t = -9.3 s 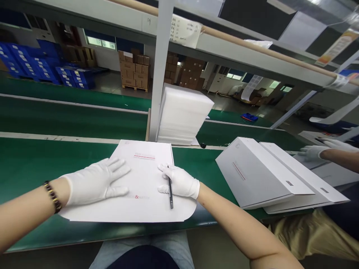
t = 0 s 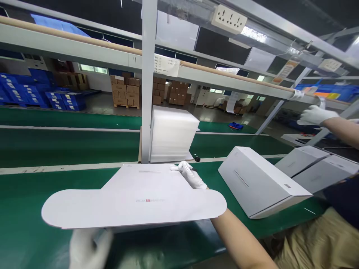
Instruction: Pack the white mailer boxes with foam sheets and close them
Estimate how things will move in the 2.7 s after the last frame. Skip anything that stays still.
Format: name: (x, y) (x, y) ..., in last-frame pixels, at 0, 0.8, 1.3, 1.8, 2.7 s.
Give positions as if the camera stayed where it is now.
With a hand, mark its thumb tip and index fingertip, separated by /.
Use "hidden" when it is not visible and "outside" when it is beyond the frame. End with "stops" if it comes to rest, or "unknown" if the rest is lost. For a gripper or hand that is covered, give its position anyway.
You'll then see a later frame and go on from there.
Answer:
white mailer box: hidden (143, 210) (147, 201) (142, 182) (141, 191)
black pen: hidden (175, 212) (167, 214) (159, 193) (177, 205)

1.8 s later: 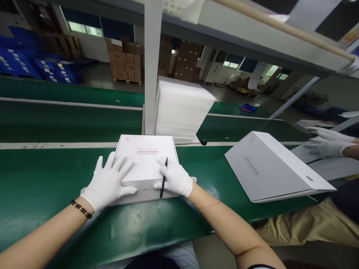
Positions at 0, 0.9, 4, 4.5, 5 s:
white mailer box: (146, 166) (148, 169) (133, 192) (206, 180) (257, 172)
black pen: (164, 178) (183, 190) (202, 144) (250, 258) (205, 227)
left hand: (132, 187)/(129, 162) (119, 186)/(113, 176) unknown
right hand: (157, 186)/(159, 171) (173, 185)/(180, 184) (182, 144)/(188, 157) (225, 227)/(212, 233) (192, 192)/(178, 188)

